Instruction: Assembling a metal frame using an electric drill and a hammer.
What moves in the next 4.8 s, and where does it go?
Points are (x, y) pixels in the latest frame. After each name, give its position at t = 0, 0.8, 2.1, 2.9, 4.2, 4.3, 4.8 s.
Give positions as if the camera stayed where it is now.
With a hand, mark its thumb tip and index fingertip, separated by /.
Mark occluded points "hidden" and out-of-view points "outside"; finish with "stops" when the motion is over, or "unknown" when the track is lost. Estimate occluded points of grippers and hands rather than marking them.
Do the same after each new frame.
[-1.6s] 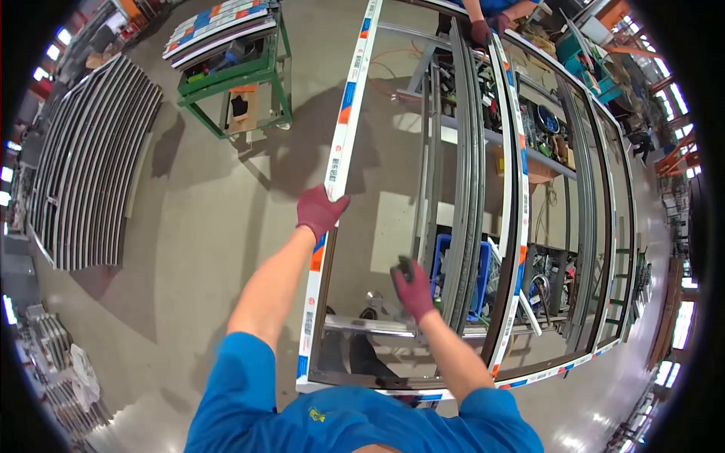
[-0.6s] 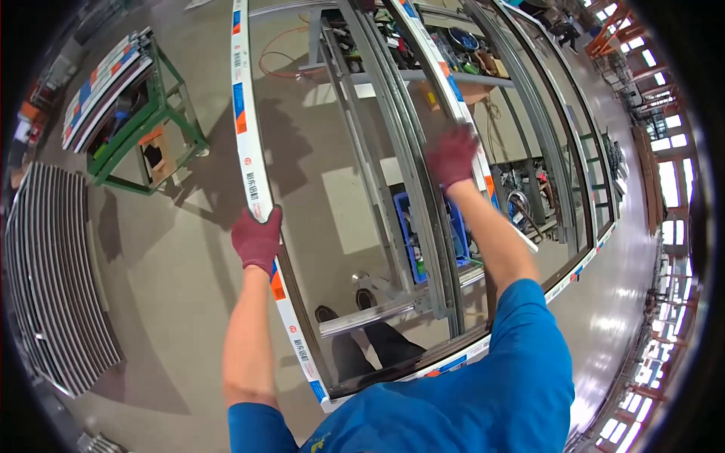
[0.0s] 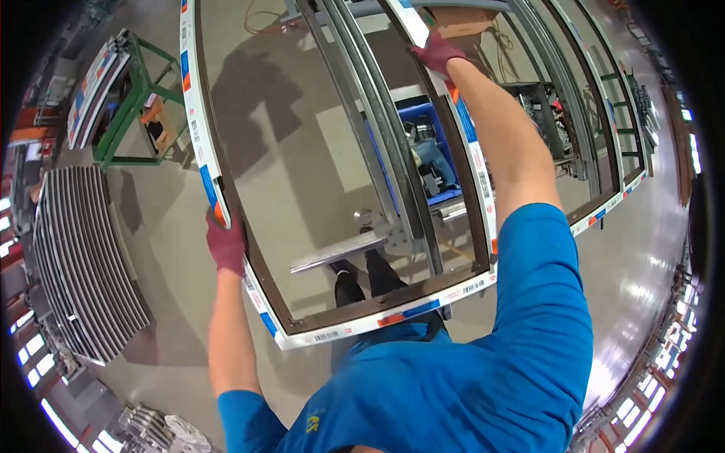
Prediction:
large metal window frame: (436, 62) (468, 139) (431, 55) stops
wooden-handled hammer: hidden (524, 229) (559, 143) (526, 136) (490, 90) (484, 83) (441, 68)
small metal block: hidden hidden hidden (474, 197) (432, 107) stops
left hand: (234, 211)/(215, 206) (300, 306)/(276, 304) (556, 194)/(537, 162) (490, 200)/(465, 192) (446, 105)/(441, 109) (446, 105)/(444, 106) (451, 103)/(449, 107)
right hand: (410, 46)/(435, 38) (487, 267)/(497, 243) (550, 152)/(543, 151) (530, 139)/(519, 119) (512, 89)/(510, 91) (509, 81)/(503, 80) (473, 49)/(466, 41)

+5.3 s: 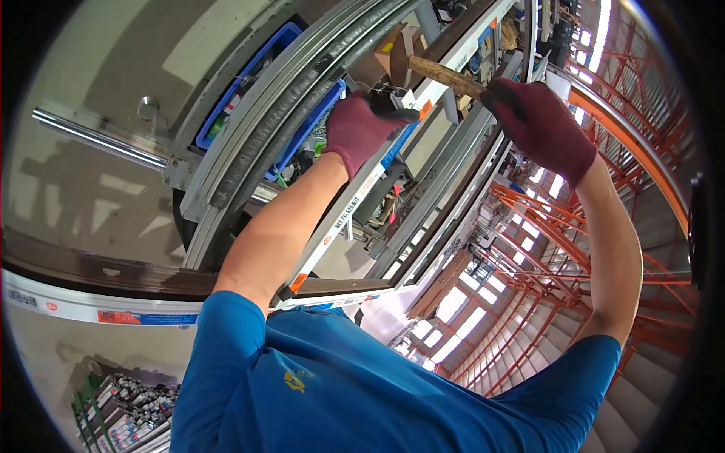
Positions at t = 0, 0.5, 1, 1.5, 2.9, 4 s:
wooden-handled hammer: (451, 78) (426, 55) (423, 98) (419, 59) (509, 83) (362, 211)
left hand: (415, 120)/(384, 106) (420, 122)/(380, 108) (419, 124)/(382, 107) (421, 123)/(377, 110) (410, 109)/(377, 89) (289, 277)/(283, 253)
right hand: (493, 103)/(494, 100) (481, 76)/(492, 79) (478, 107)/(483, 108) (465, 79)/(469, 76) (503, 121)/(498, 128) (362, 195)/(377, 189)

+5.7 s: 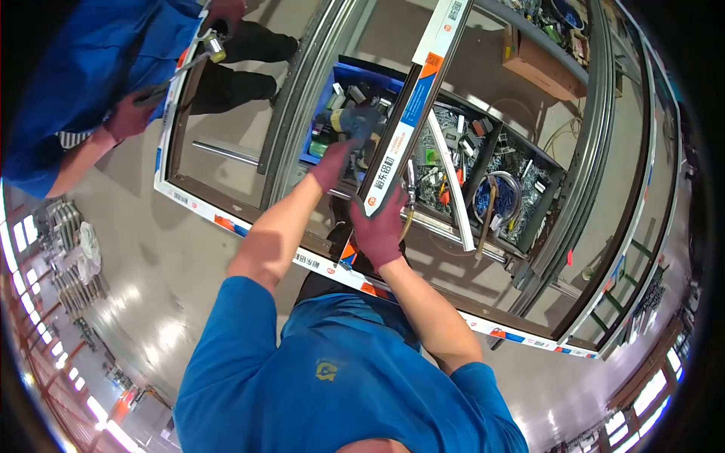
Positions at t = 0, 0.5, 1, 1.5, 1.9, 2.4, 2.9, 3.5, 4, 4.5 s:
blue electric drill: (358, 122) (339, 151) (330, 351) (295, 298) (277, 289) (247, 150) (315, 73) (335, 72) (330, 71) (336, 68)
left hand: (357, 142)/(360, 149) (307, 219)/(315, 202) (250, 373)/(265, 351) (283, 333)/(265, 289) (271, 322)/(260, 281) (230, 189)/(240, 177) (298, 85)/(307, 94) (321, 88)/(326, 99) (312, 83)/(322, 93) (314, 80)/(326, 91)
right hand: (353, 204)/(394, 179) (361, 188)/(401, 170) (398, 279)/(342, 229) (342, 309)/(320, 280) (313, 302)/(308, 266) (377, 178)/(428, 167) (401, 205)/(422, 189) (400, 210)/(410, 202) (399, 210)/(406, 203) (393, 220)/(404, 213)

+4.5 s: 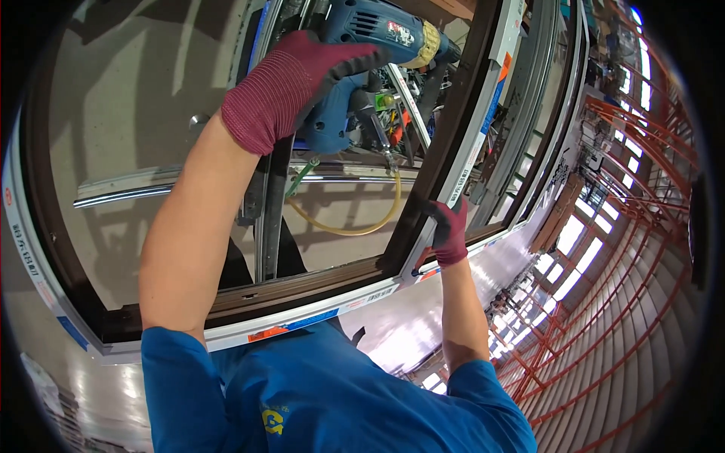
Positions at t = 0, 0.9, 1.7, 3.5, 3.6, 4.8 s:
left hand: (378, 56)/(370, 69) (385, 41)/(390, 55) (368, 42)/(361, 47) (387, 50)/(371, 61) (387, 50)/(372, 62) (404, 43)/(389, 56)
right hand: (428, 207)/(430, 195) (430, 219)/(430, 211) (424, 226)/(432, 212) (425, 219)/(432, 201) stops

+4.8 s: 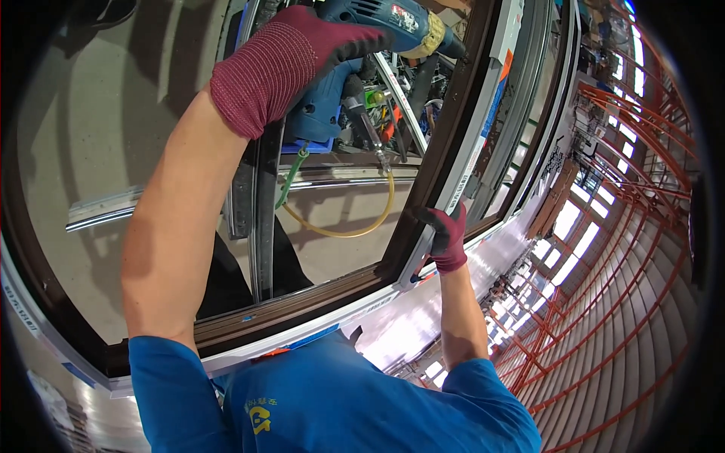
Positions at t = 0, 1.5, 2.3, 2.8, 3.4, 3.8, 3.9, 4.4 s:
blue electric drill: (379, 23) (378, 17) (361, 23) (368, 30) (367, 26) stops
left hand: (391, 42)/(375, 56) (376, 22)/(370, 45) (334, 56)/(338, 49) (358, 58)/(345, 49) (353, 53)/(339, 58) (371, 46)/(355, 66) (371, 45)/(358, 67) (369, 52)/(354, 67)
right hand: (419, 220)/(422, 204) (420, 208)/(423, 192) (417, 199)/(417, 182) stops

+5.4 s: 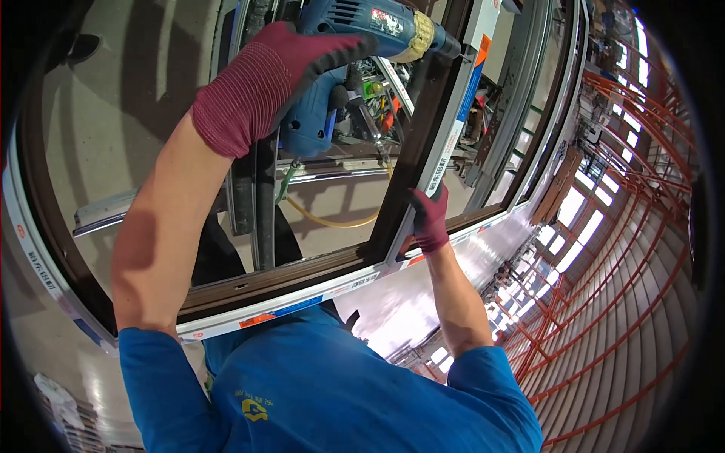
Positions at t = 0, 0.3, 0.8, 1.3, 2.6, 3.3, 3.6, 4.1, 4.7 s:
blue electric drill: (365, 25) (364, 26) (344, 64) (310, 142) (158, 11) outside (146, 2) (147, 6) (120, 13)
left hand: (349, 51)/(364, 45) (361, 45)/(356, 58) (387, 50)/(382, 63) (342, 228)/(251, 165) (32, 158)/(37, 175) (34, 164)/(37, 180) (35, 164)/(38, 170) (33, 164)/(37, 180) (31, 163)/(36, 170)
right hand: (411, 191)/(410, 181) (412, 190)/(410, 178) (412, 187)/(413, 170) (366, 298)/(429, 159) (180, 15)/(166, 24) outside/(170, 17) outside/(157, 18) outside/(156, 21) (146, 3)/(128, 27)

